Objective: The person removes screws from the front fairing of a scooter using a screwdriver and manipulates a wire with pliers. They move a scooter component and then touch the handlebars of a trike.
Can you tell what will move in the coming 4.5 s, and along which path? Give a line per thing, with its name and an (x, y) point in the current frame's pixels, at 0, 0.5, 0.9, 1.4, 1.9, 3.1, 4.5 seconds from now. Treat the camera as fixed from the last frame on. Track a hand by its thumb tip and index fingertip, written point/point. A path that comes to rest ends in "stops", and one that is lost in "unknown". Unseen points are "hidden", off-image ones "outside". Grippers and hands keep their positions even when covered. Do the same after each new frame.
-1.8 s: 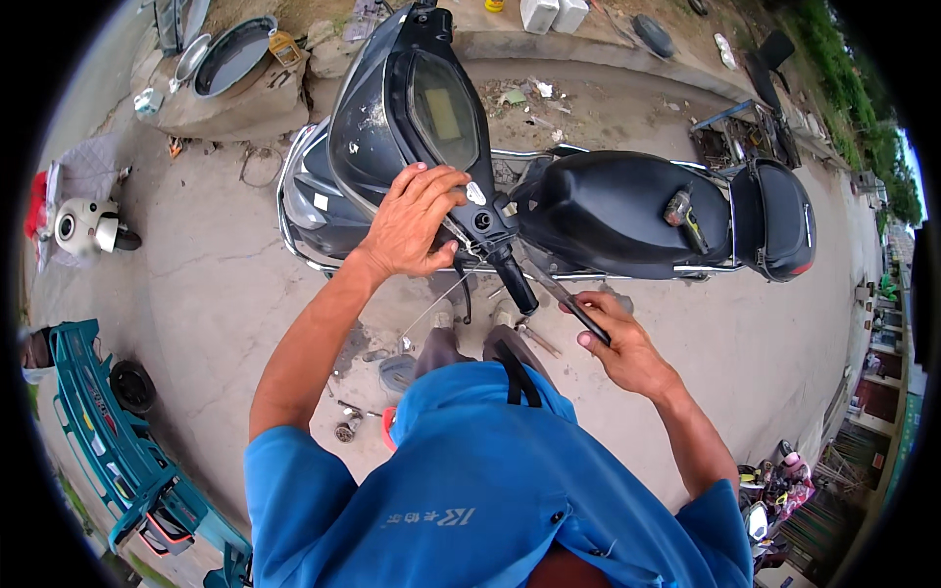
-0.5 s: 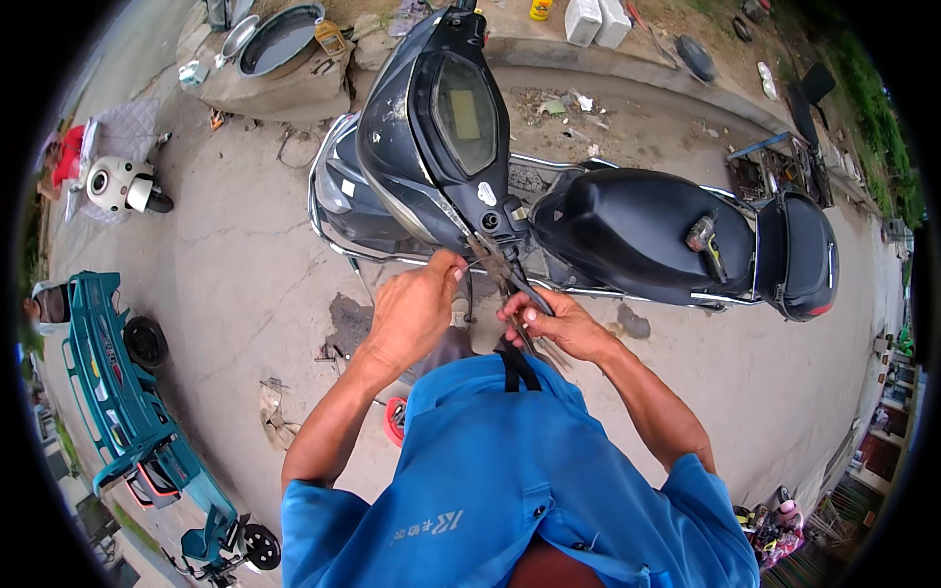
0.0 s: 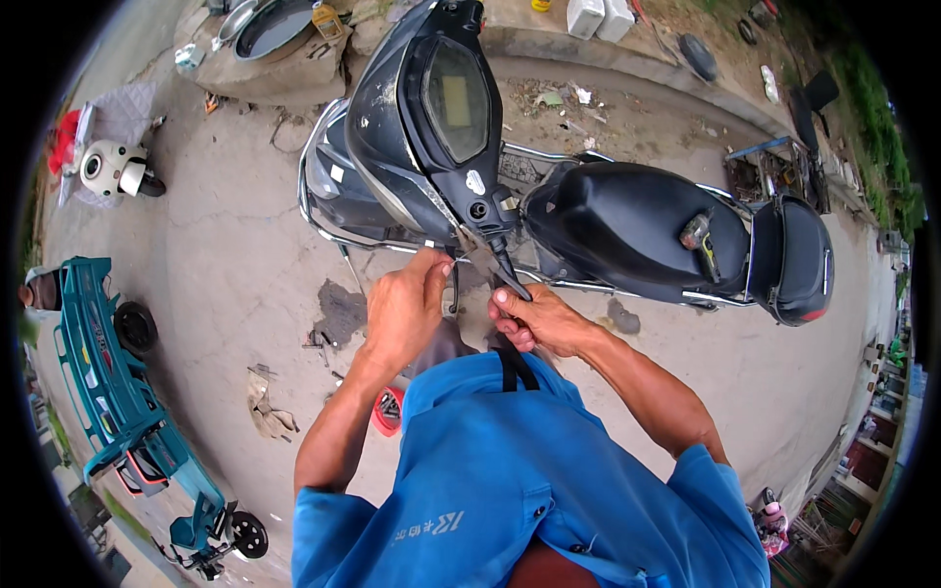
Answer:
metal pliers with dark handles: (498, 276) (498, 278) (504, 281) (504, 280) (520, 308) (541, 238) (548, 249)
thin metal cable wire: (454, 260) (458, 259) (451, 258) (432, 256) hidden hidden hidden
left hand: (441, 268)/(440, 265) (445, 267)/(445, 261) (442, 268)/(440, 261) (416, 273)/(415, 275) (322, 26)/(325, 8) (494, 244)/(442, 189) (507, 249)/(449, 193)
right hand: (494, 293)/(493, 320) (499, 291)/(484, 300) (508, 307)/(493, 304) (500, 304)/(491, 308) (530, 324)/(515, 321) (587, 265)/(568, 229) (576, 275)/(585, 254)

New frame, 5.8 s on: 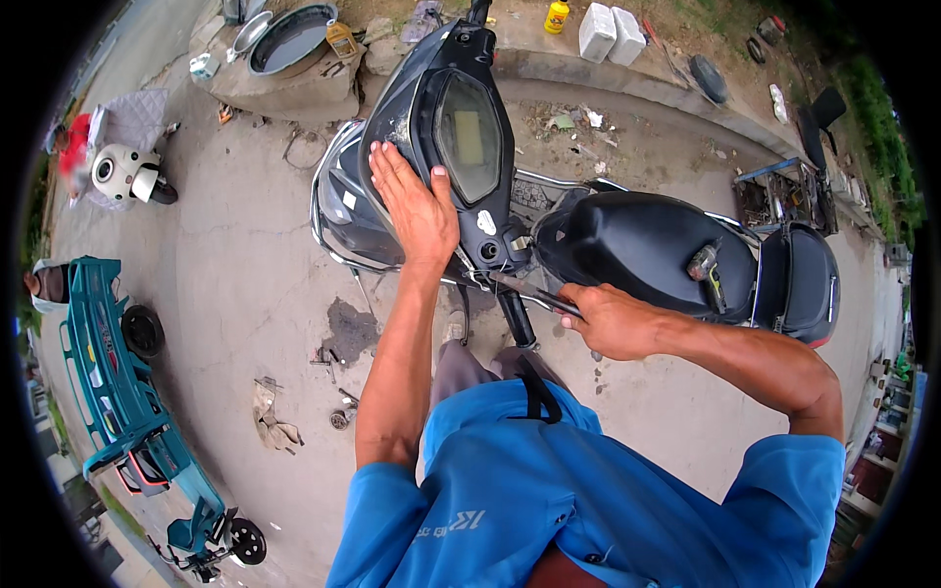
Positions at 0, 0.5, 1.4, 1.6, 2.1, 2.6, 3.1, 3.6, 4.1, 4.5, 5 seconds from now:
metal pliers with dark handles: (540, 295) (528, 317) (482, 333) (493, 334) (535, 338) (529, 323) (536, 320) (531, 318) (507, 335) (543, 335) (566, 310)
left hand: (440, 168)/(385, 145) (430, 171)/(381, 146) (418, 166)/(370, 141) (419, 160)/(370, 136) (434, 168)/(385, 141) (447, 169)/(398, 140) unknown
right hand: (567, 320)/(571, 314) (531, 348)/(527, 357) (492, 367)/(471, 373) (507, 360)/(493, 370) (537, 372)/(525, 357) (539, 360)/(550, 322) (546, 353)/(555, 313) (533, 345)/(518, 343) (533, 358)/(505, 344) (547, 364)/(529, 350) (574, 345)/(576, 310)

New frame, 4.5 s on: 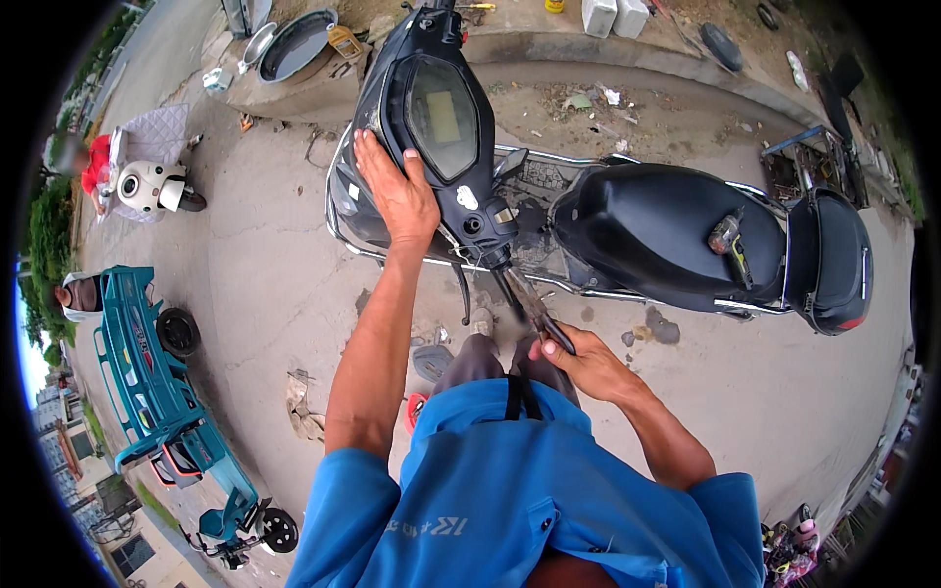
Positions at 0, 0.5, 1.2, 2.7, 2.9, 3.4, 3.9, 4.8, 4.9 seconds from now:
metal pliers with dark handles: (538, 313) (557, 285) (538, 287) (504, 300) (485, 309) (481, 306) (488, 308) (550, 304) (546, 295)
left hand: (412, 152)/(367, 132) (431, 149)/(384, 128) (434, 148)/(389, 126) (422, 147)/(380, 126) (416, 150)/(375, 127) (406, 152)/(368, 132) (405, 125)/(355, 114) (418, 126)/(378, 107) (419, 125)/(379, 106)
right hand: (540, 344)/(525, 330) (566, 323)/(569, 286) (579, 328)/(559, 271) (500, 326)/(484, 317) (490, 324)/(469, 314) (494, 322)/(462, 303) (494, 327)/(464, 307) (555, 338)/(564, 295) (555, 333)/(561, 289)

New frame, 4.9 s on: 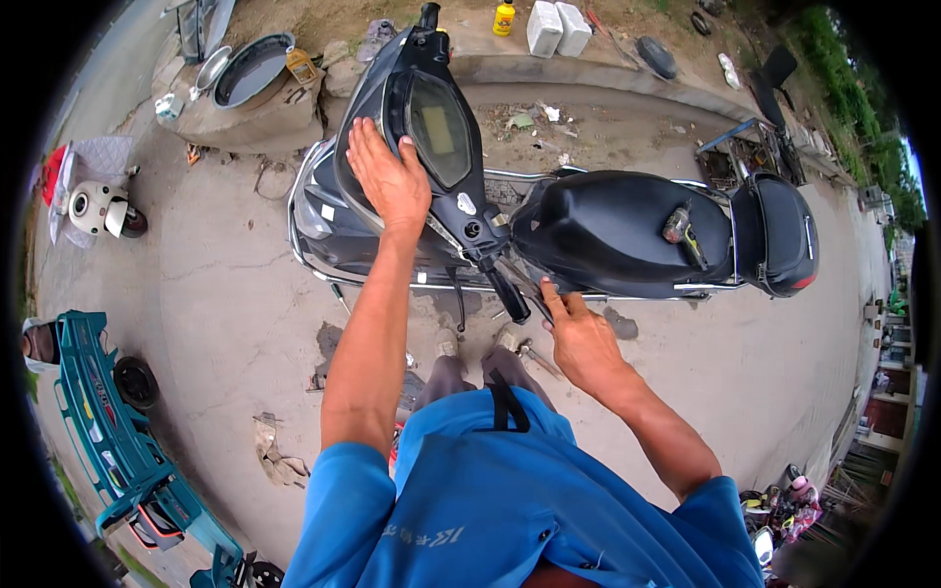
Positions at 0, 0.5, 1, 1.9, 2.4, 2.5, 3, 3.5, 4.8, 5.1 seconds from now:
metal pliers with dark handles: (535, 293) (518, 289) (520, 295) (499, 322) (561, 317) (554, 310) (545, 297) (573, 307) hidden hidden
left hand: (405, 139)/(365, 120) (411, 138)/(370, 117) (411, 135)/(373, 115) (389, 136)/(354, 116) (472, 263)/(403, 230) (470, 262)/(407, 231) (457, 267)/(419, 237) (446, 260)/(421, 229) (468, 468)/(465, 464) (456, 467)/(457, 466)
right hand: (548, 326)/(548, 285) (549, 329)/(539, 278) (516, 326)/(513, 303) (498, 332)/(483, 332) (565, 336)/(553, 337) (558, 329)/(545, 323) (556, 322)/(540, 297) (579, 330)/(581, 315) (551, 325)/(549, 328) (476, 318)/(477, 318)

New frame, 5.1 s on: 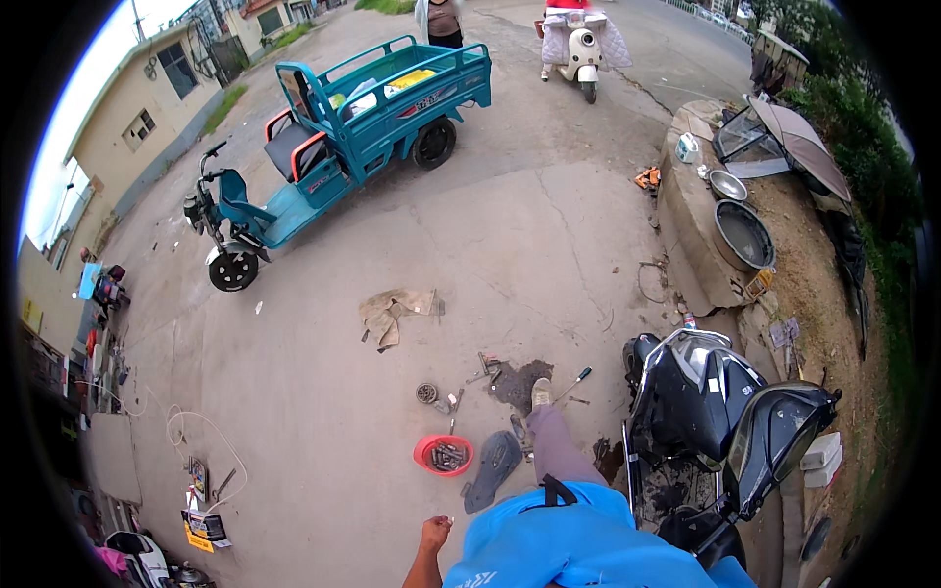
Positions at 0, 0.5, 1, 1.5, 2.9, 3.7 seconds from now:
left hand: (450, 521)/(447, 519) (463, 442)/(463, 446) (478, 458)/(482, 465) (318, 305)/(318, 303) (234, 190)/(244, 191) (219, 190)/(230, 190)
right hand: (619, 513)/(617, 514) (636, 420)/(638, 419) (559, 296)/(556, 299) (500, 255)/(502, 260) (369, 71)/(378, 81) (364, 67)/(378, 77)

